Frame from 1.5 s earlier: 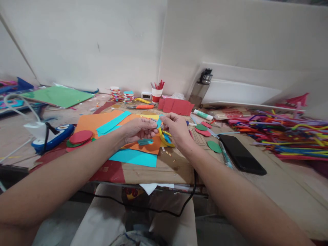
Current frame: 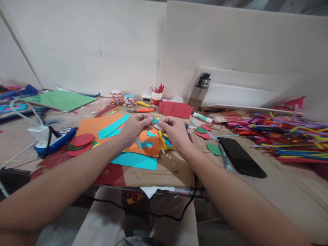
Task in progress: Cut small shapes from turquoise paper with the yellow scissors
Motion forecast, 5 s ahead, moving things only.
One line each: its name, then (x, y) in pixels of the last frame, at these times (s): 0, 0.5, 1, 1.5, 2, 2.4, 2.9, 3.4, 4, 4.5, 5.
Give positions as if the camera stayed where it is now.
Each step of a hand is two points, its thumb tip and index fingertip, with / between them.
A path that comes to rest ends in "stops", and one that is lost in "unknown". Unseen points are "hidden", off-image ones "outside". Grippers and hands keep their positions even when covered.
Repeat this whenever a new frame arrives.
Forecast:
yellow-handled scissors: (163, 139) (163, 139) (163, 139) (163, 139) (163, 139) (163, 139) (163, 139) (161, 132) (158, 124) (154, 126) (153, 126)
small turquoise paper piece: (155, 121) (153, 118) (154, 117) (152, 116) (152, 117) (152, 117) (152, 117) (145, 113) (139, 107) stops
left hand: (154, 118)/(152, 122) (157, 119)/(154, 123) (155, 118)/(154, 122) (154, 117)/(153, 121) (152, 116)/(151, 121) (153, 117)/(152, 121) (153, 116)/(151, 120) (146, 112)/(144, 115) (138, 106)/(137, 108) stops
right hand: (157, 122)/(160, 125) (157, 121)/(159, 125) (157, 121)/(160, 125) (156, 122)/(159, 126) (156, 122)/(159, 126) (156, 122)/(159, 126) (160, 120)/(161, 126) (170, 136)/(167, 127) (159, 130)/(157, 126) (152, 130)/(160, 135) (151, 129)/(160, 135)

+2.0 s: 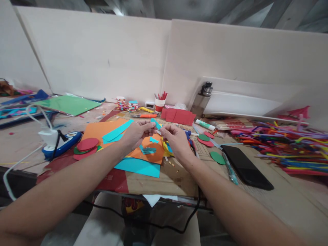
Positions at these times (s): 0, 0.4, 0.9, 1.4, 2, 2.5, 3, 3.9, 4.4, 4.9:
yellow-handled scissors: (166, 143) (166, 143) (166, 143) (165, 139) (164, 132) (160, 134) stops
small turquoise paper piece: (156, 124) (156, 124) (155, 124) (150, 120) (144, 114) stops
left hand: (156, 123)/(155, 127) (157, 124)/(156, 128) (157, 123)/(155, 127) (150, 119)/(148, 122) (142, 113)/(142, 115) stops
right hand: (160, 128)/(162, 133) (160, 129)/(162, 133) (164, 127)/(165, 133) (172, 143)/(170, 134) (163, 137)/(161, 133) (156, 137)/(163, 142) stops

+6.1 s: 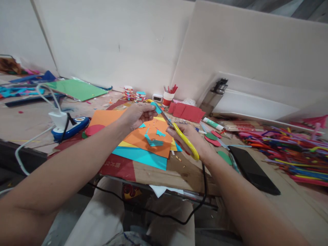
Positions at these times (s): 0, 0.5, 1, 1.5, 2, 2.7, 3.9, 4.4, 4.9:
yellow-handled scissors: (175, 127) (175, 127) (174, 128) (172, 128) (173, 127) (184, 118) (173, 128) stops
small turquoise paper piece: (156, 107) (157, 107) (156, 108) (156, 108) (159, 109) (168, 119) (155, 108) stops
left hand: (155, 107)/(154, 108) (155, 107)/(154, 108) (155, 108)/(154, 108) (154, 107)/(153, 108) (157, 108)/(155, 109) (169, 119)/(166, 122) (153, 106)/(153, 107) stops
right hand: (166, 130)/(173, 137) (166, 130)/(173, 138) (164, 130)/(171, 138) (163, 132)/(169, 138) (164, 129)/(170, 138) (172, 123)/(175, 116) (165, 130)/(168, 133) (164, 129)/(167, 134) (163, 130)/(169, 136)

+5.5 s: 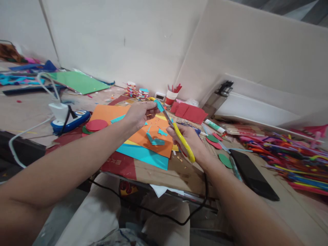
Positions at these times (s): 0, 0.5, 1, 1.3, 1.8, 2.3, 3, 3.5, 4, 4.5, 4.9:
yellow-handled scissors: (175, 127) (175, 127) (175, 127) (175, 127) (179, 134) (184, 130) stops
small turquoise paper piece: (159, 105) (159, 105) (160, 106) (160, 108) (162, 123) (157, 116) (154, 113) (155, 113) (156, 114) (153, 127) (144, 139)
left hand: (157, 104)/(157, 104) (156, 104)/(156, 105) (158, 105)/(158, 105) (159, 106)/(159, 107) (164, 121)/(161, 120) (159, 115)/(157, 115) (158, 111)/(155, 113) (160, 111)/(153, 115) (161, 113)/(154, 116) (157, 126)/(153, 127) (147, 138)/(144, 138)
right hand: (166, 129)/(170, 136) (166, 129)/(170, 137) (166, 128)/(171, 136) (167, 128)/(170, 137) (180, 135)/(181, 132) (164, 138)/(162, 134) (162, 141)/(161, 139) (167, 140)/(164, 141) (165, 138)/(163, 140) (165, 145)/(162, 144) (165, 147)/(165, 148)

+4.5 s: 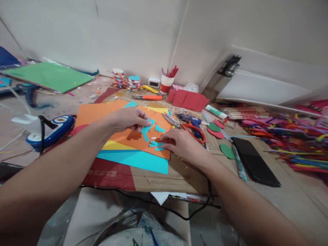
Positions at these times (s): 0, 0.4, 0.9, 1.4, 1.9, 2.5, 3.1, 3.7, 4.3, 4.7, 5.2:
small turquoise paper piece: (148, 126) (139, 142) (137, 143) stops
short turquoise paper strip: (146, 137) (146, 137) (146, 137) (146, 138) (148, 139) (150, 130) (161, 129) (165, 127) (164, 122) stops
narrow turquoise paper strip: (158, 145) (158, 145) (159, 145) (160, 143) (164, 135) (163, 133) (167, 128) (168, 126) (166, 123) stops
left hand: (153, 125)/(148, 126) (143, 141)/(138, 141) (145, 131)/(137, 133) (140, 137)/(142, 134) (143, 137)/(143, 135) (144, 130)/(146, 130) (165, 127)/(159, 123) (168, 128)/(164, 123) (166, 120)/(163, 116) (163, 116)/(160, 113) (164, 118)/(162, 115)
right hand: (163, 145)/(160, 143) (164, 146)/(163, 146) (167, 144)/(165, 144) (167, 144)/(166, 145) (170, 135)/(165, 136) (169, 132)/(167, 132) (164, 131)/(165, 128) (164, 130)/(167, 123) (162, 129)/(166, 125) (169, 119)/(166, 126) (166, 126)/(169, 131)

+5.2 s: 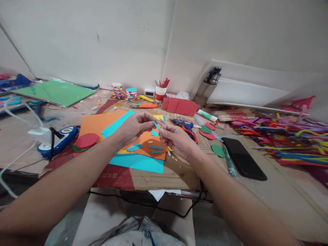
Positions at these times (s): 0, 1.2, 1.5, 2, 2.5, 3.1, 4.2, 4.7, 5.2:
yellow-handled scissors: (177, 139) (177, 139) (177, 139) (177, 139) (172, 132) (165, 128) (161, 132) stops
short turquoise paper strip: (156, 125) (158, 126) (158, 124) (155, 124) (150, 119) (148, 114) (146, 114) stops
narrow turquoise paper strip: (157, 126) (159, 126) (158, 124) (155, 125) (150, 120) (149, 115) (146, 114) stops
left hand: (156, 124)/(155, 121) (156, 121)/(154, 125) (157, 121)/(156, 124) (153, 119)/(151, 124) (148, 115)/(145, 118) (145, 109)/(143, 112) (143, 108)/(142, 112) stops
right hand: (158, 130)/(162, 135) (164, 123)/(163, 131) (160, 127)/(164, 132) (167, 122)/(168, 131) (177, 139)/(177, 132) (165, 135)/(162, 125) (159, 137)/(160, 138) stops

